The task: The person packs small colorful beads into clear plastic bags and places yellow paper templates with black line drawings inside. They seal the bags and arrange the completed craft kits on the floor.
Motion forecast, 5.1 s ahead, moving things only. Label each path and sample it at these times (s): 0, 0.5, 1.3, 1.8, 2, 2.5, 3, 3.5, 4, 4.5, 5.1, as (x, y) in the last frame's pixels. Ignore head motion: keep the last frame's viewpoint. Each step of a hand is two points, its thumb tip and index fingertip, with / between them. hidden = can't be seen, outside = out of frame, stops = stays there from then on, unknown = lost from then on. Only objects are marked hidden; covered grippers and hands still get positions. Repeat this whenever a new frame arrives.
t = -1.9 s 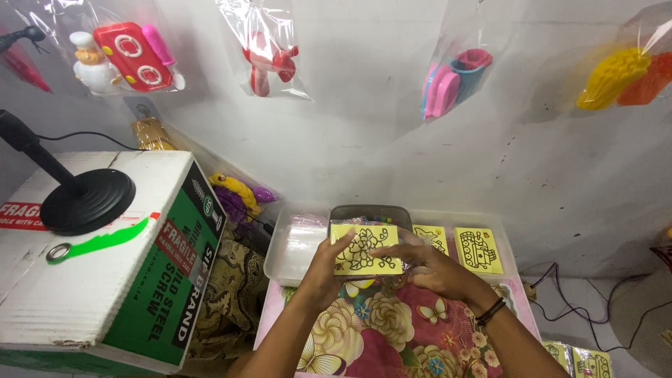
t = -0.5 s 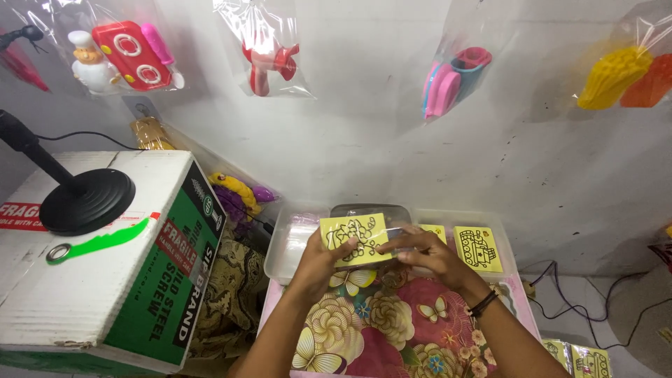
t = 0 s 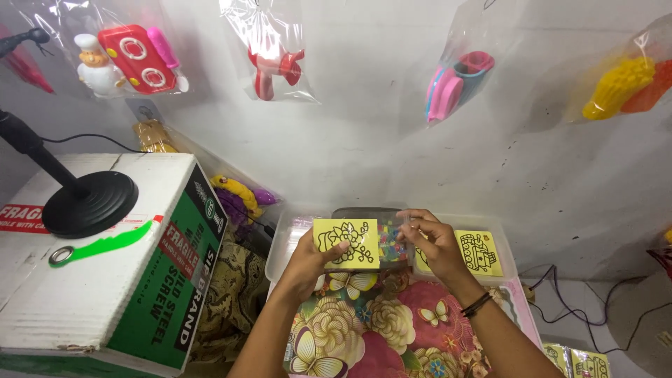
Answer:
yellow card with flower drawing: (346, 244) (326, 228) (325, 232) (330, 232) (330, 233) (337, 234) (345, 239) (366, 252) (378, 260) (383, 277) (376, 274)
clear plastic bag: (359, 243) (336, 225) (335, 229) (340, 229) (341, 230) (349, 231) (356, 238) (377, 253) (391, 261) (394, 279) (386, 275)
small packet of colorful beads: hidden hidden hidden hidden hidden (392, 241) (408, 223) (391, 241) (394, 248) (395, 264) (386, 263)
left hand: (346, 245)/(339, 232) (323, 231)/(317, 225) (321, 233)/(317, 226) (326, 233)/(321, 224) (327, 234)/(322, 224) (334, 236)/(328, 224) (341, 242)/(336, 232) (363, 252)/(359, 240) (376, 260)/(371, 250) (381, 278)/(377, 266) (373, 276)/(367, 262)
right hand: (403, 228)/(396, 242) (414, 216)/(403, 220) (376, 250)/(382, 270) (386, 266)/(377, 258) (392, 266)/(381, 257) (407, 246)/(398, 241) (426, 229)/(423, 222) (410, 250)/(409, 243) (412, 250)/(424, 240) (405, 281)/(399, 259) (403, 280)/(401, 268)

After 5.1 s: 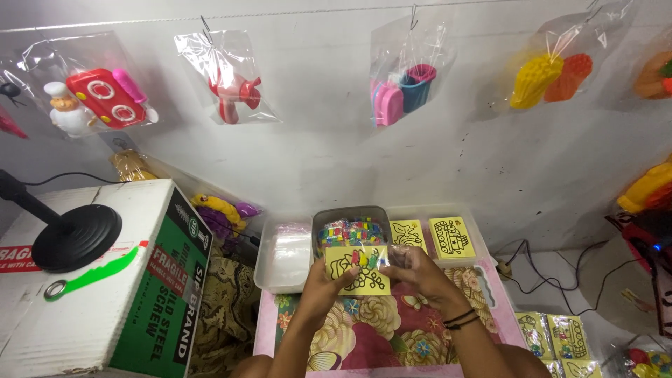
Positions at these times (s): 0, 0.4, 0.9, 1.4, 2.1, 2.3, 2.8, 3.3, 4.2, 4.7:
yellow card with flower drawing: (358, 271) (363, 275) (367, 278) (368, 280) (368, 280) (368, 279) (368, 279) (368, 280) (365, 273) (362, 275)
small packet of colorful beads: (366, 259) (365, 263) (361, 264) (358, 266) (359, 267) (359, 267) (360, 267) (358, 267) (354, 264) (352, 265)
left hand: (355, 272)/(350, 261) (360, 277)/(355, 265) stops
right hand: (383, 273)/(381, 262) (381, 271)/(381, 268) (375, 274)/(396, 274) (375, 274)/(378, 255) (378, 270)/(379, 254) (379, 268)/(380, 255) (377, 268)/(378, 258) (374, 272)/(383, 272) (384, 267)/(384, 266) (380, 269)/(397, 274)

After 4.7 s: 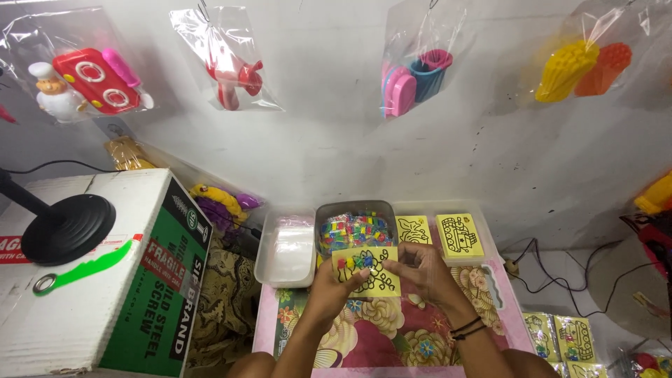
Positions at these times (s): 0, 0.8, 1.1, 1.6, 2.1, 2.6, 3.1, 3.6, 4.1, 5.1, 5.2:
yellow card with flower drawing: (366, 272) (368, 265) (370, 260) (369, 254) (378, 264) (372, 259) (369, 259) (371, 260) (372, 263) (374, 273) (374, 273)
clear plastic bag: (376, 271) (378, 263) (379, 257) (375, 246) (377, 254) (370, 248) (366, 248) (369, 250) (371, 253) (372, 261) (372, 262)
small packet of colorful beads: (356, 261) (357, 254) (358, 252) (354, 256) (371, 272) (367, 267) (366, 266) (368, 270) (368, 271) (371, 282) (371, 282)
left hand: (365, 274)/(363, 265) (368, 269)/(363, 259) (370, 264)/(365, 257) (369, 261)/(368, 255) (369, 272)/(371, 257) (364, 268)/(363, 253) (363, 267)/(361, 251) (364, 268)/(365, 253) (366, 269)/(367, 256) (349, 254)/(336, 237) (351, 255)/(345, 238)
right hand: (385, 266)/(403, 272) (412, 239)/(406, 237) (405, 302)/(403, 285) (382, 268)/(378, 255) (393, 269)/(393, 268) (395, 277)/(392, 277) (395, 276)/(388, 270) (395, 273)/(392, 269) (395, 265)/(393, 244) (393, 266)/(381, 230) (391, 266)/(380, 233)

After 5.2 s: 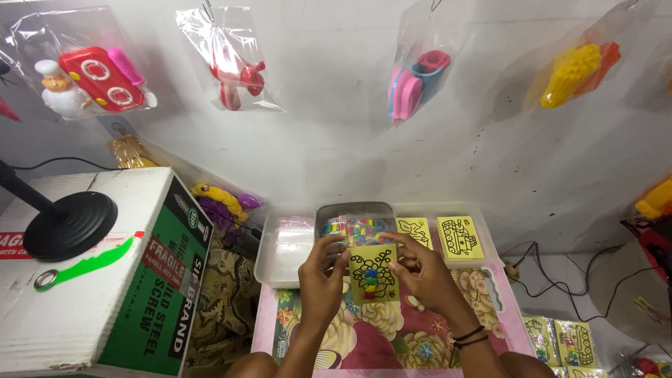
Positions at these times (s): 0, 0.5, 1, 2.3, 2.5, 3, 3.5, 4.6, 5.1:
left hand: (351, 256)/(346, 239) (350, 258)/(348, 247) (347, 255)/(345, 254) (380, 282)/(356, 239) (379, 280)/(356, 239) (377, 273)/(355, 240) (379, 269)/(354, 242) (383, 271)/(354, 242) (356, 255)/(359, 253)
right hand: (392, 268)/(381, 235) (391, 268)/(383, 248) (394, 258)/(391, 259) (401, 251)/(398, 252) stops

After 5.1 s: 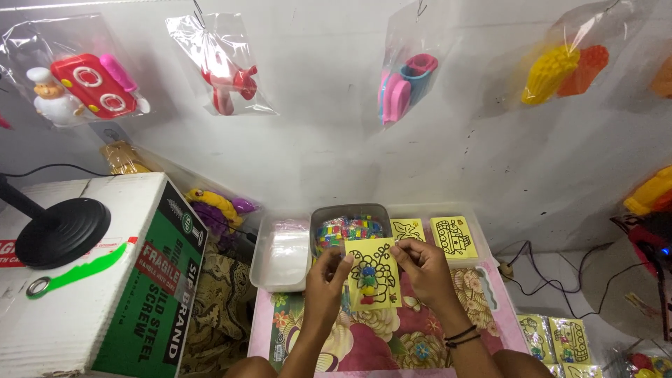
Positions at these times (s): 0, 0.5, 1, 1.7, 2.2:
left hand: (350, 258)/(353, 256) (339, 257)/(343, 261) (339, 258)/(338, 260) (332, 253)/(332, 256) (336, 264)/(329, 253)
right hand: (392, 251)/(389, 255) (389, 256)/(386, 258) (385, 257)/(384, 255) (383, 260)/(382, 256) (402, 251)/(400, 246)

